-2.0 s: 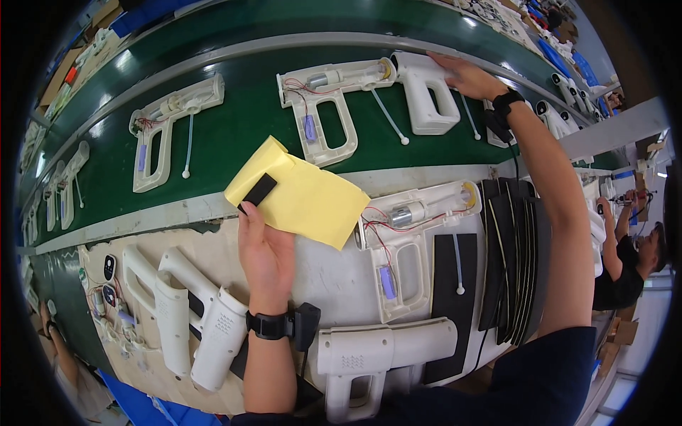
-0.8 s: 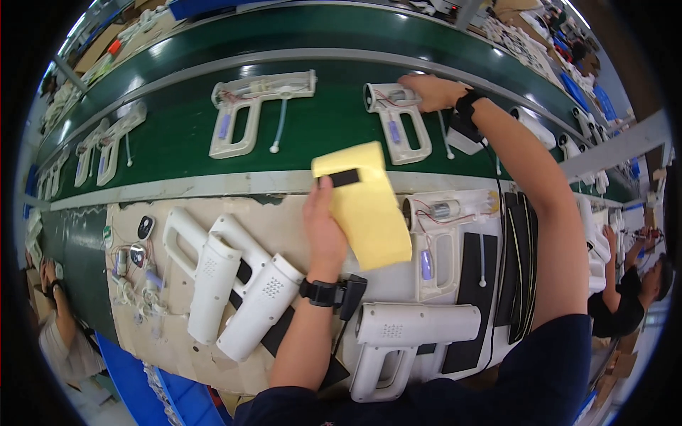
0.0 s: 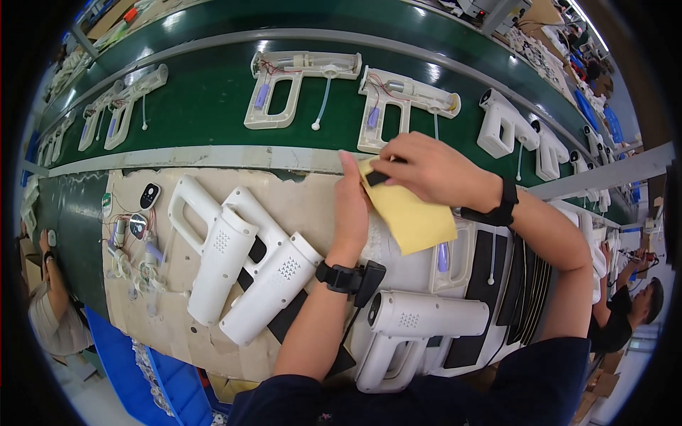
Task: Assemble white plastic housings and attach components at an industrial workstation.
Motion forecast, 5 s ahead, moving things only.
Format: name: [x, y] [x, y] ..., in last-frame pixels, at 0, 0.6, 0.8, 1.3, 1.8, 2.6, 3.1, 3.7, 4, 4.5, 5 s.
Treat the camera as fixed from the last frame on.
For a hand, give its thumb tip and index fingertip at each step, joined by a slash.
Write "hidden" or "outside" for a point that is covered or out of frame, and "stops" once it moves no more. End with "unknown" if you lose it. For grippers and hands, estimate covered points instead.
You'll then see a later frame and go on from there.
yellow backing sheet: [413, 213] [406, 211] [405, 213] [412, 222] [423, 226] [408, 215] [406, 217] [403, 215] [403, 212] [389, 209] [317, 92]
small black foam strip: [379, 176] [416, 85] [420, 85] [422, 88] [422, 88] hidden hidden hidden hidden hidden hidden
white housing half with motor and battery: [396, 103] [396, 103] [396, 103] [396, 103] [396, 103] [396, 103] [396, 103] [445, 123] [452, 124] [468, 130] [468, 130]
white housing cover: [215, 250] [215, 250] [215, 250] [215, 250] [221, 253] [457, 109] [438, 114] [442, 117] [449, 117] [455, 117] [455, 117]
left hand: [361, 157]/[383, 166] [391, 169]/[397, 184] [394, 170]/[401, 184] [404, 176]/[404, 192] [406, 175]/[400, 176] [395, 172]/[401, 185] [393, 171]/[399, 184] [380, 171]/[390, 178] [377, 169]/[384, 178] [372, 167]/[379, 175] [273, 93]/[258, 66]
right hand: [396, 186]/[380, 163] [419, 93]/[417, 81] [424, 91]/[420, 78] [402, 131]/[388, 113] [228, 199]/[220, 203] [427, 108]/[455, 108] [429, 101]/[448, 117] [448, 80]/[447, 83] [458, 86]/[454, 81] [505, 67]/[490, 77] unknown

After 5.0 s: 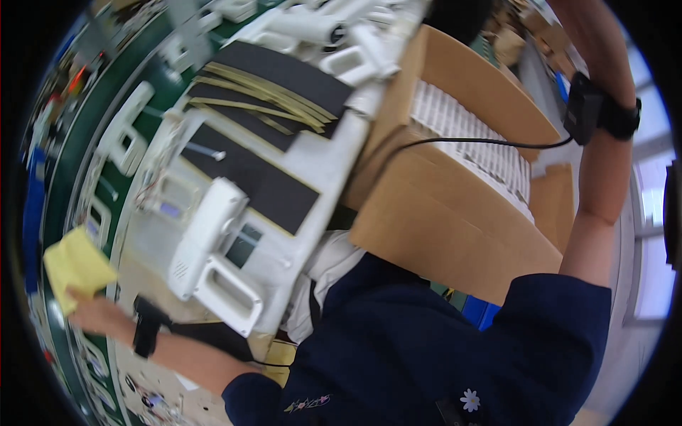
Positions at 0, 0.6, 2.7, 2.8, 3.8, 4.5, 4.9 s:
yellow backing sheet: [79, 266] [267, 425] hidden hidden hidden hidden hidden
stack of white housing covers: hidden [438, 159] [70, 186] [62, 239] [135, 339] stops
black adhesive foam sheet: hidden hidden hidden hidden [306, 76] [114, 216] [121, 225]
left hand: [75, 295]/[64, 297] [252, 423]/[247, 416] [356, 335]/[354, 321] [368, 326]/[363, 314] [61, 255]/[69, 238] [84, 198]/[86, 186] [97, 204]/[97, 199]

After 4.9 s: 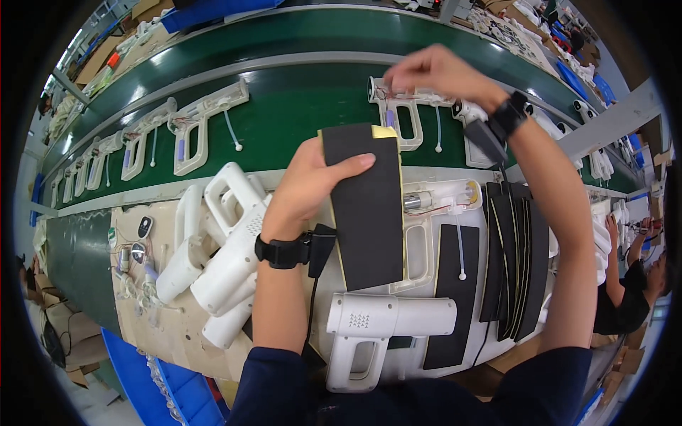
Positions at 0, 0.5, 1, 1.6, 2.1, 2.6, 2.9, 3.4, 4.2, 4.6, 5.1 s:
black adhesive foam sheet: [364, 208] [371, 200] [372, 205] [369, 195] [380, 233] [368, 185] [351, 228] [349, 191] [343, 185] [348, 184] [344, 180]
white housing half with motor and battery: [405, 106] [405, 106] [405, 106] [405, 106] [405, 106] [405, 106] [405, 106] [405, 106] [456, 119] [398, 105] [388, 105]
white housing cover: [234, 245] [234, 245] [234, 245] [234, 245] [245, 223] [317, 98] [363, 146] [458, 95] [457, 111] [399, 96] [388, 97]
small black foam pad: hidden [412, 81] hidden hidden [443, 92] [443, 92] [443, 92] hidden hidden hidden hidden
small black foam pad: hidden hidden hidden [420, 118] [426, 121] [436, 126] [446, 131] hidden hidden hidden hidden
left hand: [373, 158]/[370, 142] [364, 141]/[361, 133] [372, 151]/[367, 141] [367, 143]/[360, 128] [362, 159]/[353, 139] [282, 123]/[305, 108] [336, 137]/[337, 124] [313, 123]/[335, 123] stops
right hand: [399, 102]/[388, 97] [409, 88]/[407, 75] [392, 103]/[381, 94] [445, 123]/[413, 115] [232, 184]/[226, 154] [385, 73]/[374, 79] [472, 271]/[448, 266] [470, 89]/[446, 56] [467, 106]/[455, 83] [421, 104]/[408, 71] [378, 66]/[392, 73]

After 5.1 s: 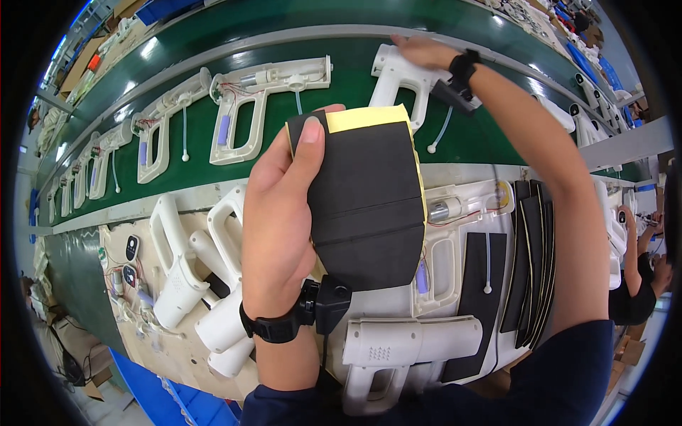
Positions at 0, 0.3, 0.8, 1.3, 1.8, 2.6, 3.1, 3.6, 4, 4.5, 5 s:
black adhesive foam sheet: [364, 200] [361, 197] [349, 197] [370, 205] [362, 207] [351, 211] [345, 196] [372, 220] [372, 236] [471, 364] [460, 343]
white housing half with motor and battery: [407, 87] [417, 92] [416, 102] [437, 105] [418, 140] [418, 140] [418, 140] hidden hidden hidden hidden
white housing cover: [407, 78] [418, 84] [418, 94] [438, 96] [420, 128] [420, 128] [420, 128] hidden hidden hidden hidden
white housing cover: [228, 298] [228, 298] [228, 298] [228, 298] [228, 298] [228, 298] [228, 298] [228, 298] [228, 298] [231, 296] [399, 72]
small black foam pad: hidden hidden hidden hidden hidden [294, 55] [251, 90] stops
small black foam pad: hidden hidden hidden hidden hidden hidden hidden [368, 55] [328, 108] [348, 103] [348, 103]
left hand: [312, 116]/[341, 113] [299, 114]/[330, 108] [290, 114]/[318, 112] [325, 122]/[339, 120] [352, 144]/[349, 132] [331, 142]/[318, 140] [312, 129]/[314, 126] [353, 156]/[342, 147] [367, 179]/[350, 171] [449, 377]/[444, 335] [465, 347]/[466, 287]
right hand: [390, 41]/[405, 49] [401, 43]/[416, 53] [439, 57]/[447, 60] [451, 59]/[457, 70] [448, 48]/[449, 45] [321, 64]/[318, 46] [351, 96]/[336, 84] [355, 74]/[340, 63] [329, 120]/[310, 108] [284, 234]/[265, 245] [384, 69]/[433, 75]

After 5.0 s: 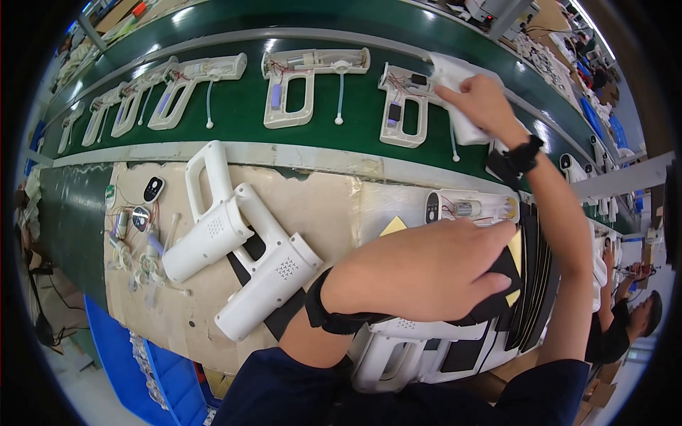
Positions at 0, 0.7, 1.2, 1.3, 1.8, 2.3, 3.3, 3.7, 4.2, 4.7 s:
black adhesive foam sheet: [497, 285] [487, 273] [483, 255] [482, 253] [486, 251] [475, 247] [397, 183] [395, 187] [398, 191] [447, 212]
white housing half with motor and battery: [410, 99] [410, 99] [425, 107] [425, 107] [432, 108] [440, 115] [455, 137] stops
white housing cover: [464, 96] [413, 98] [424, 99] [424, 99] [432, 100] [442, 107] [462, 123] stops
small black foam pad: hidden hidden hidden hidden hidden hidden hidden [379, 116] [376, 63] hidden
left hand: [502, 285]/[499, 244] [495, 271]/[484, 237] [487, 256]/[475, 226] [486, 253]/[474, 225] [488, 252]/[477, 223] [476, 244]/[460, 226] [408, 136]/[401, 128] [412, 141]/[405, 136] [411, 145]/[401, 143] [458, 196]/[447, 175]
right hand: [435, 89]/[468, 104] [407, 77]/[435, 95] [446, 99]/[443, 71] [449, 98]/[443, 73] [452, 99]/[444, 77] [441, 73]/[451, 89] [466, 74]/[463, 75] [402, 123]/[388, 110] [379, 73]/[380, 55] [353, 105]/[371, 92]

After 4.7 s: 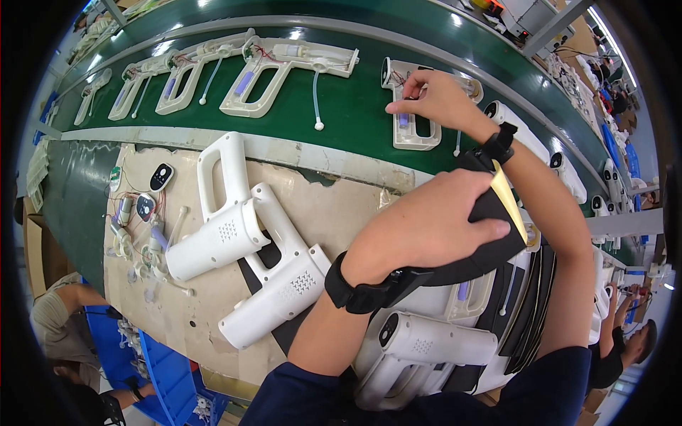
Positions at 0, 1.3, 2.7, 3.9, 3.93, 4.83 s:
black adhesive foam sheet: [485, 243] [542, 316] [543, 307] [522, 278] [522, 278] [511, 282]
white housing half with motor and battery: [418, 101] [418, 101] [418, 101] [418, 101] [418, 101] [503, 140]
white housing cover: [222, 222] [470, 67] [470, 112] [484, 117] [485, 117] [484, 126]
left hand: [500, 229]/[489, 203] [524, 328]/[524, 295] [529, 318]/[528, 289] [529, 283]/[516, 259] [529, 283]/[515, 259] [516, 283]/[513, 263]
right hand: [394, 111]/[412, 99] [455, 89]/[476, 73] [453, 106]/[476, 114] [506, 122]/[492, 86] [508, 122]/[493, 86] [491, 90]/[490, 95]

